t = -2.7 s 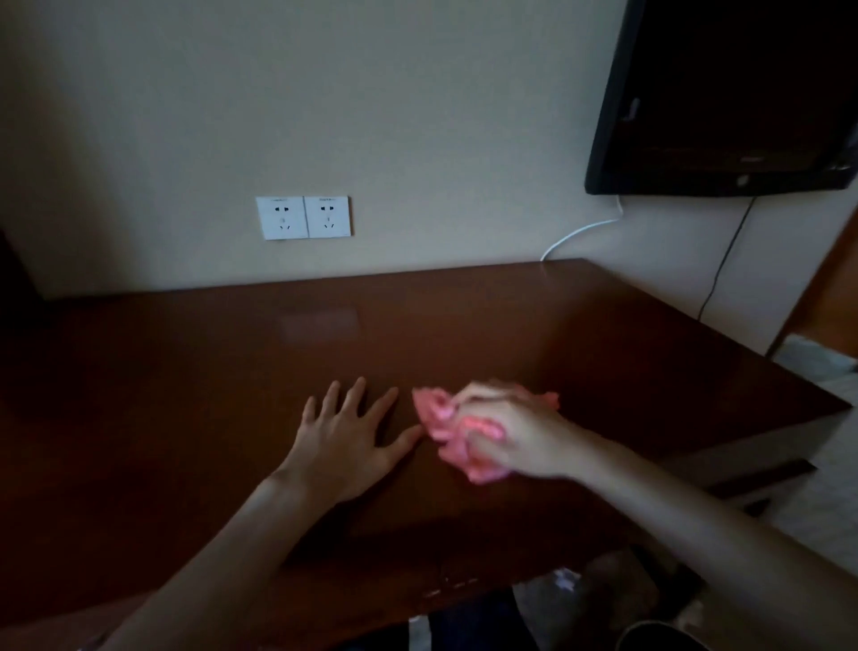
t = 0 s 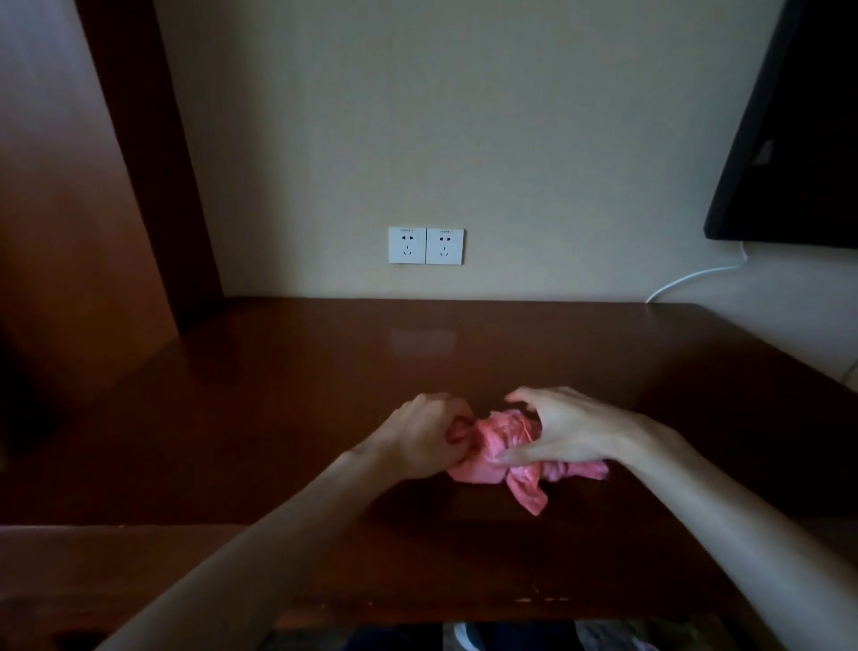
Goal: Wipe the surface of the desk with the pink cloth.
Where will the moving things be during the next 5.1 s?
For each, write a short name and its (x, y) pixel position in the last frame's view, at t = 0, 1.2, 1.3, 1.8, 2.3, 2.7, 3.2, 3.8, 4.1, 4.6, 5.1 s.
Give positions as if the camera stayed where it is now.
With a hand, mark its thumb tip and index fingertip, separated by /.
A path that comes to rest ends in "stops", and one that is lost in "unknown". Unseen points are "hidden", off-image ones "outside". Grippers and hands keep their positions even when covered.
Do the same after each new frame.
pink cloth: (504, 450) (402, 383) (405, 362) (423, 310) (438, 404) (453, 470) (510, 339) (524, 331) (564, 409) (683, 443) (620, 324)
left hand: (472, 443)/(472, 430) (396, 373)/(395, 358) (401, 350)/(398, 338) (420, 303)/(418, 303) (441, 405)/(439, 374) (447, 491)/(449, 444) (513, 332)/(510, 323) (525, 327)/(521, 313) (565, 405)/(557, 377) (694, 439)/(669, 410) (606, 325)/(600, 311)
right hand: (506, 463)/(505, 404) (409, 369)/(401, 355) (410, 346)/(404, 338) (426, 298)/(426, 298) (446, 394)/(445, 379) (468, 464)/(461, 430) (517, 328)/(516, 323) (533, 322)/(526, 312) (574, 397)/(562, 375) (697, 424)/(679, 405) (636, 314)/(631, 314)

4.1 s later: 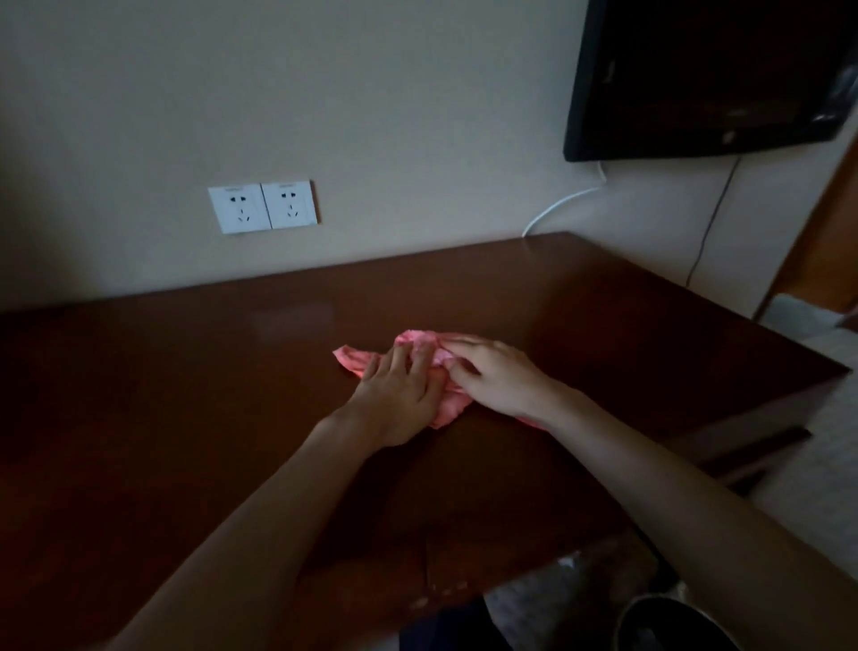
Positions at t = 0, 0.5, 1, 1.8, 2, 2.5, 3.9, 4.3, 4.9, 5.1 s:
pink cloth: (440, 373) (559, 381) (497, 262) (529, 270) (488, 252) (369, 419) hidden (101, 347) (104, 335) (113, 362)
left hand: (438, 371)/(429, 339) (566, 380)/(544, 349) (480, 268)/(476, 253) (412, 294)/(395, 279) (412, 291)/(398, 275) (311, 352)/(300, 326) outside outside outside outside
right hand: (447, 359)/(435, 335) (569, 359)/(552, 342) (510, 249)/(507, 250) (525, 264)/(520, 248) (470, 243)/(471, 239) (362, 431)/(346, 415) unknown

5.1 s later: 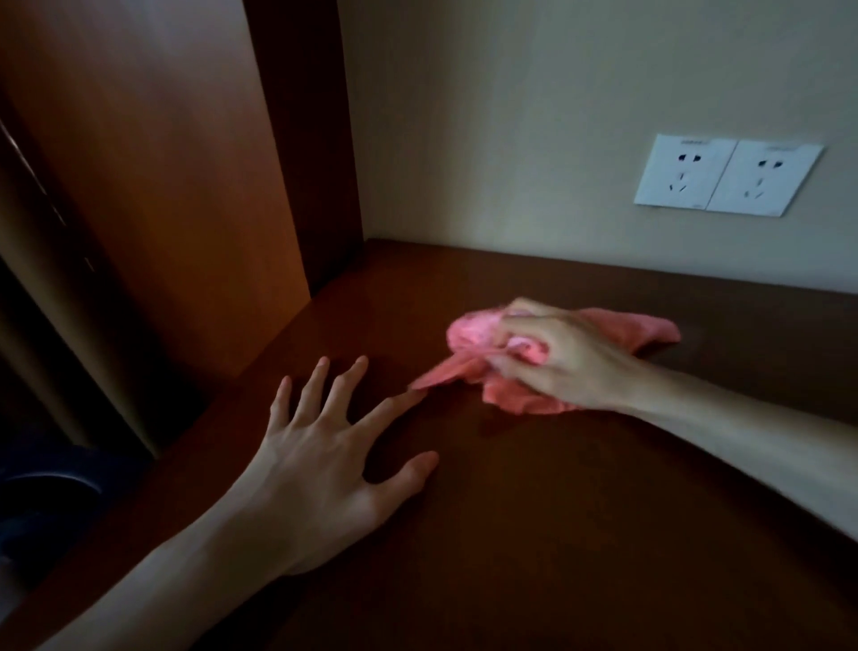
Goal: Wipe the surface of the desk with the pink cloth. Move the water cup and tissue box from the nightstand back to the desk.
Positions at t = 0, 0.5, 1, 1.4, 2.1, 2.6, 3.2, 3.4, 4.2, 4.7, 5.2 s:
pink cloth: (523, 356) (545, 357) (474, 362) outside outside (817, 392) outside outside hidden outside outside
left hand: (434, 462)/(429, 373) (434, 464)/(431, 375) (414, 418)/(404, 379) (670, 638)/(601, 535) outside (786, 403)/(777, 366) outside unknown
right hand: (493, 364)/(483, 344) (521, 358)/(502, 349) (443, 358)/(425, 321) outside outside (848, 416)/(805, 368) outside outside unknown

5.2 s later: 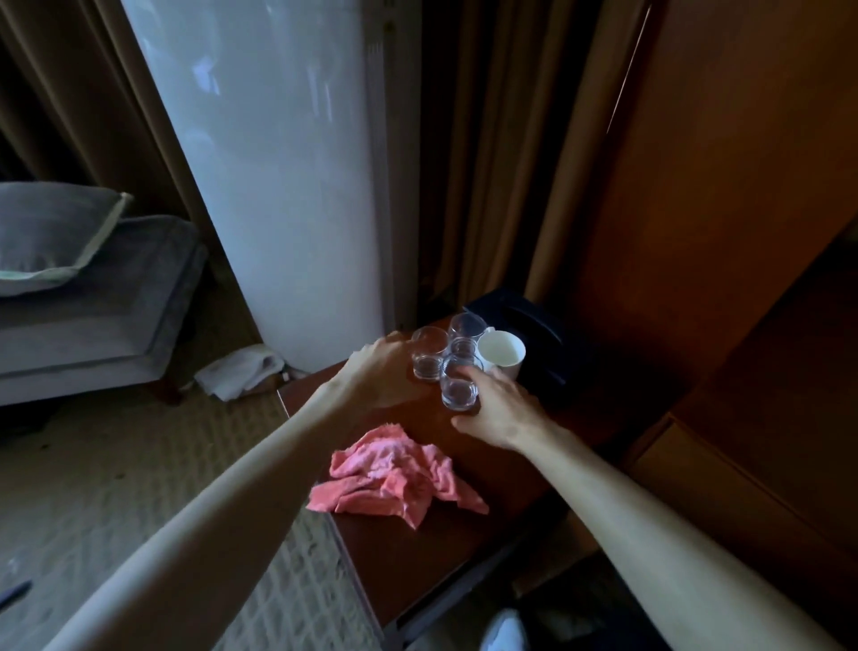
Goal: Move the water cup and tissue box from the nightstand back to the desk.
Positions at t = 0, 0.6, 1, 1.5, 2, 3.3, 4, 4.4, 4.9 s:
clear drinking glass: (429, 353) (435, 357) (446, 367) outside outside outside outside stops
clear drinking glass: (460, 383) (462, 362) (476, 405) outside outside outside outside outside outside
left hand: (441, 383)/(440, 352) (444, 367)/(439, 335) (461, 401)/(462, 342) outside unknown
right hand: (454, 423)/(456, 371) (450, 412)/(456, 358) (471, 413)/(481, 371) outside unknown

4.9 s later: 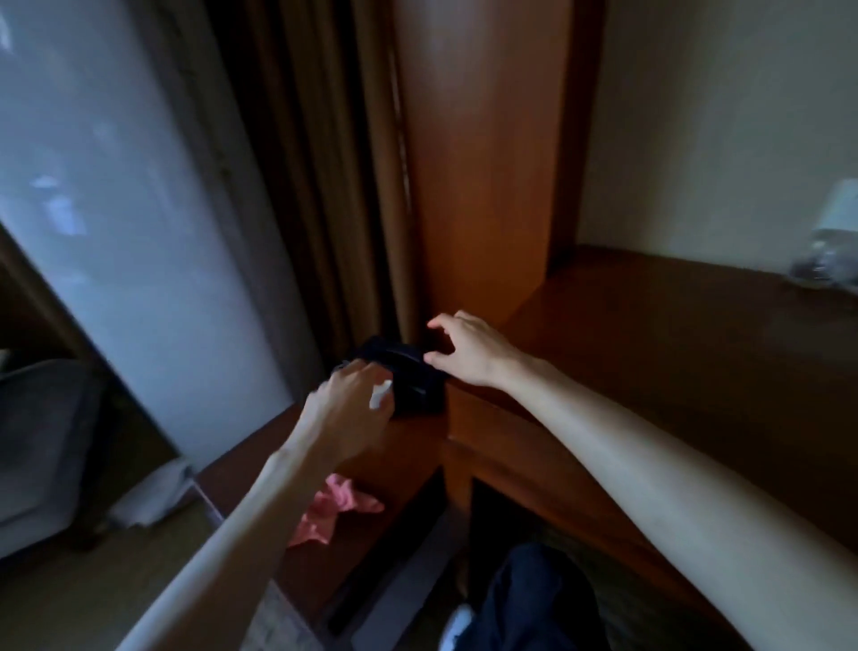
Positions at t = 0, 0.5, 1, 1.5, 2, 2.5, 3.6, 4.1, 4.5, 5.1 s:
clear drinking glass: (349, 380) (349, 380) (355, 389) (394, 296) (754, 313) outside (827, 281) stops
white mug: (381, 395) (381, 395) (373, 403) (439, 299) (857, 339) outside outside stops
left hand: (387, 397)/(397, 375) (338, 390)/(335, 382) (362, 388)/(351, 364) (413, 303)/(401, 268) (792, 329)/(773, 267) outside/(854, 316) outside/(815, 272) outside/(807, 275) (735, 324)/(719, 313) (353, 416)/(355, 391)
right hand: (426, 354)/(432, 322) (358, 405)/(364, 361) (364, 404)/(370, 368) (420, 313)/(422, 268) (829, 355)/(843, 295) outside outside outside (787, 307)/(811, 296) (373, 398)/(389, 372)

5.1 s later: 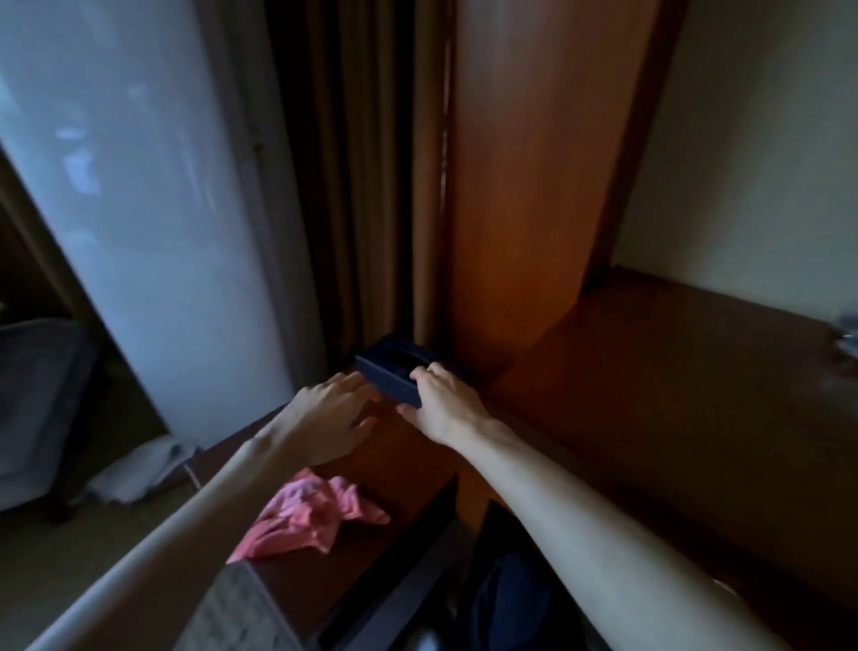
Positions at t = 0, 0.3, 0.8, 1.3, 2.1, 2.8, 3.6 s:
dark blue tissue box: (406, 369) (406, 369) (400, 364) (415, 310) (795, 437) (783, 402) (759, 283)
left hand: (376, 421)/(379, 394) (367, 403)/(366, 375) (388, 390)/(402, 364) (404, 333)/(415, 296) (764, 472)/(785, 410) (709, 447)/(680, 373) (723, 299)/(706, 258)
right hand: (398, 403)/(415, 377) (391, 390)/(410, 365) (402, 393)/(411, 369) (414, 338)/(422, 309) (785, 483)/(780, 425) (829, 476)/outside (777, 308)/(815, 284)

